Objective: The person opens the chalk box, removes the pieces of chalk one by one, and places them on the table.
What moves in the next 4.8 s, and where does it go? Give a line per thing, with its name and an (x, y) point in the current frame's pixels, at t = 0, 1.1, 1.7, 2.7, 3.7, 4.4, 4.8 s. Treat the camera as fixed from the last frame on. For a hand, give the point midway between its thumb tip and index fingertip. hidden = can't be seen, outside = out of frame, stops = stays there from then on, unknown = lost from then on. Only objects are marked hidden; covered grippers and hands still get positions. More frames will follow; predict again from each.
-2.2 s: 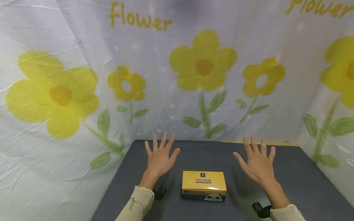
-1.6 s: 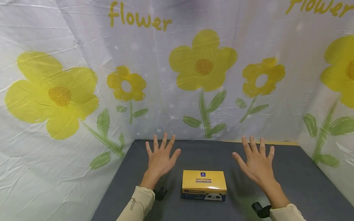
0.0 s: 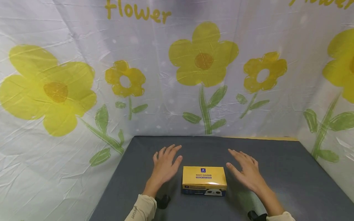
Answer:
left hand: (178, 151) (187, 170) (187, 172) (187, 176) stops
right hand: (224, 156) (209, 172) (207, 176) (203, 179) (201, 178) (201, 175) (201, 171)

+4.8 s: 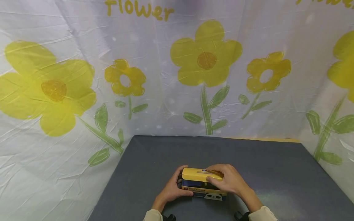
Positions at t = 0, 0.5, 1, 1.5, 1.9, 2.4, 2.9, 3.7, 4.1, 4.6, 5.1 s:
left hand: (187, 177) (186, 177) (187, 177) (187, 177) (186, 177) (187, 178) (187, 178) (186, 178) (184, 175) (192, 175) (189, 167)
right hand: (202, 173) (210, 169) (225, 178) (221, 175) (217, 167) (216, 161) (216, 160) (223, 161) (221, 171) (213, 176) (211, 170)

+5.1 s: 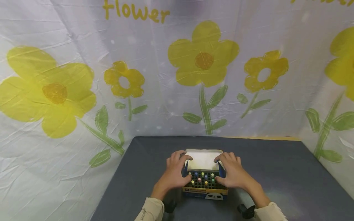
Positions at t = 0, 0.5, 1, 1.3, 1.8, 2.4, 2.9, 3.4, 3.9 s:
left hand: (188, 166) (176, 171) (177, 177) (179, 179) (177, 181) (174, 178) (183, 175) stops
right hand: (211, 169) (227, 170) (227, 180) (224, 181) (221, 182) (225, 180) (230, 177) (220, 175) (208, 181)

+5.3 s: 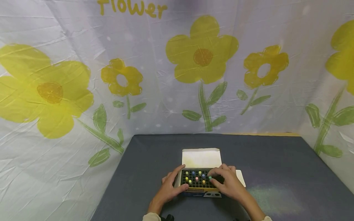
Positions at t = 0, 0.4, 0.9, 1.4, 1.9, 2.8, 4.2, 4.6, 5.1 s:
teal green chalk stick: (210, 178) (210, 176) (216, 172) (229, 174) (248, 183) (252, 198) stops
right hand: (205, 178) (205, 173) (212, 164) (225, 165) (244, 172) (244, 186) (244, 181) (242, 171) (232, 172)

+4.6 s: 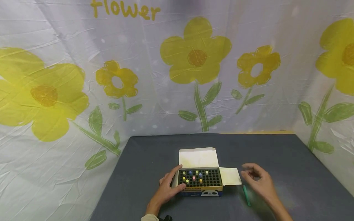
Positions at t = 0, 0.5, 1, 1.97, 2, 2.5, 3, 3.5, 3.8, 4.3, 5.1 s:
pale cream chalk stick: (206, 173) (206, 173) (206, 173) (206, 173) (206, 173) (206, 172) (207, 172) (206, 171) (206, 169) (208, 168) (222, 173)
right hand: (238, 169) (228, 170) (216, 171) (204, 172) (204, 172) (203, 173) (203, 172) (202, 170) (202, 167) (205, 162) (219, 164)

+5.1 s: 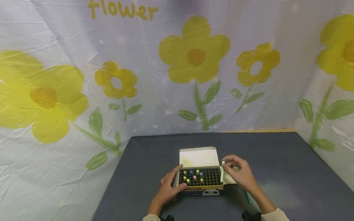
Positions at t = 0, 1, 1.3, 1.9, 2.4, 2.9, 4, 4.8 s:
pale cream chalk stick: (222, 172) (251, 186) (254, 192) (253, 195) (254, 195) (253, 192) stops
right hand: (219, 163) (244, 175) (246, 182) (245, 185) (244, 185) (242, 174) (213, 169) (198, 174)

